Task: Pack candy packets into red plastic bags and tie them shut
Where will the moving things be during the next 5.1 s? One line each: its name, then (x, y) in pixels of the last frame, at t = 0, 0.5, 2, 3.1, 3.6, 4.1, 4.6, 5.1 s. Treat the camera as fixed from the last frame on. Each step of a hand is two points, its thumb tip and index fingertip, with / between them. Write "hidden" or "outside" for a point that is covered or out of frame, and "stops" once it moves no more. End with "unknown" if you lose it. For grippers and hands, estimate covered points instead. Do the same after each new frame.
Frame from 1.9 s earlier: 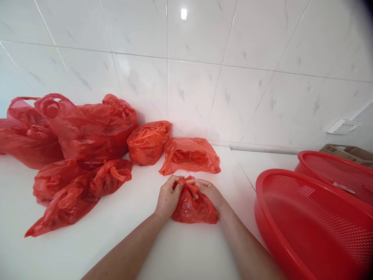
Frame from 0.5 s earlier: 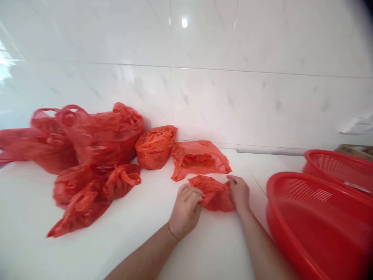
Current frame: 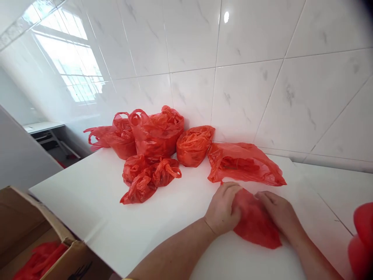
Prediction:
small filled red plastic bag: (254, 219) (220, 238) (155, 202) stops
small yellow-green packet: hidden hidden hidden (242, 166) (242, 180) (243, 183) (243, 188) (242, 188)
left hand: (236, 210)/(245, 192) (200, 221)/(215, 218) (258, 200)/(264, 189) (246, 172)/(244, 169) (244, 181)/(238, 177) (246, 182)/(241, 179) (246, 182)/(243, 185) (245, 185)/(240, 187)
right hand: (259, 195)/(257, 200) (247, 194)/(243, 194) (247, 192)/(245, 182) (248, 184)/(247, 186) (249, 186)/(242, 186) (248, 187)/(242, 193) (246, 189)/(246, 199) (243, 190)/(243, 192)

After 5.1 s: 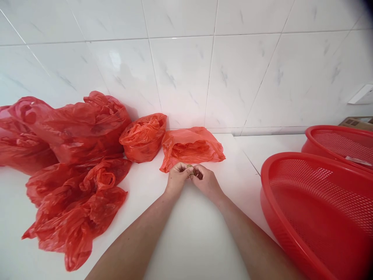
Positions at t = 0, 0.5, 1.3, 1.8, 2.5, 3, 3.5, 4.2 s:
small yellow-green packet: (191, 172) (198, 160) hidden hidden hidden hidden hidden hidden
empty red plastic bag with handles: hidden hidden hidden (185, 158) (193, 162) (189, 163) (175, 177) (183, 170)
red plastic bag of spare bags: (193, 148) (193, 148) (189, 144) (188, 144) (191, 146) (190, 149) (188, 147) (185, 143)
left hand: (193, 168)/(189, 171) (191, 167)/(190, 163) (181, 165)/(183, 159) (183, 164)/(178, 151) (191, 164)/(181, 148) (189, 168)/(189, 168) (177, 181)/(172, 181) (163, 173)/(162, 181)
right hand: (192, 175)/(192, 176) (198, 164)/(198, 168) (182, 144)/(182, 147) (196, 148)/(194, 146) (204, 147)/(200, 145) (198, 153)/(194, 154) unknown

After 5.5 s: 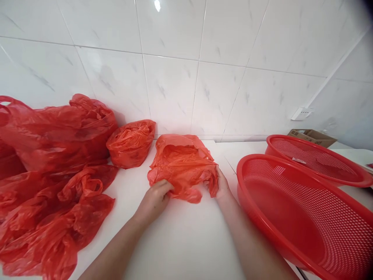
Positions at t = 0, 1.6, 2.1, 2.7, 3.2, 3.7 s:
empty red plastic bag with handles: (184, 176) (173, 177) (182, 178) (171, 193) (172, 185) (151, 183)
left hand: (163, 195)/(172, 195) (159, 180)/(160, 179) (151, 180)/(146, 165) (152, 179)/(152, 178) (150, 174)/(150, 175) (180, 196)/(191, 195)
right hand: (214, 165)/(208, 166) (187, 181)/(190, 177) (208, 165)/(206, 167) (191, 180)/(193, 174) (180, 195)/(176, 185) (182, 192)/(174, 190)

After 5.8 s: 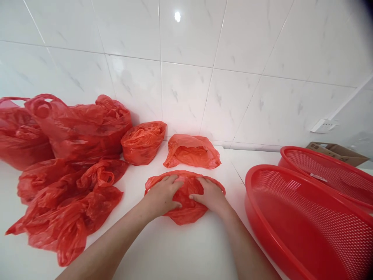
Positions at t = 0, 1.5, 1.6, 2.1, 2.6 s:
empty red plastic bag with handles: (185, 196) (186, 188) (186, 188) (186, 190) (188, 192)
right hand: (191, 195)/(196, 178) (190, 192)/(185, 192) (191, 190)/(185, 188) (185, 198)/(181, 191) (183, 201)/(180, 196)

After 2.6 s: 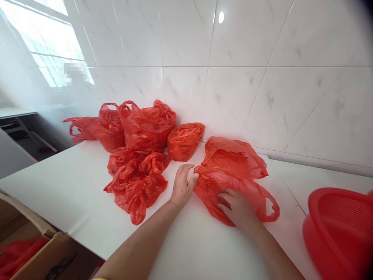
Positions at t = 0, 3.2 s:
left hand: (196, 175)/(196, 168) (99, 159)/(98, 148)
right hand: (221, 203)/(217, 197) (211, 202)/(205, 194)

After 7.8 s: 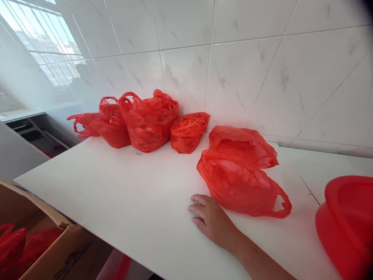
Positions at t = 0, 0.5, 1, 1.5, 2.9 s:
empty red plastic bag with handles: (240, 185) (240, 185) (240, 185) (241, 184) (232, 181)
right hand: (196, 219)/(189, 211) (194, 219)/(188, 211) (193, 217)/(186, 210) (192, 220)/(188, 215) (236, 186)/(239, 193)

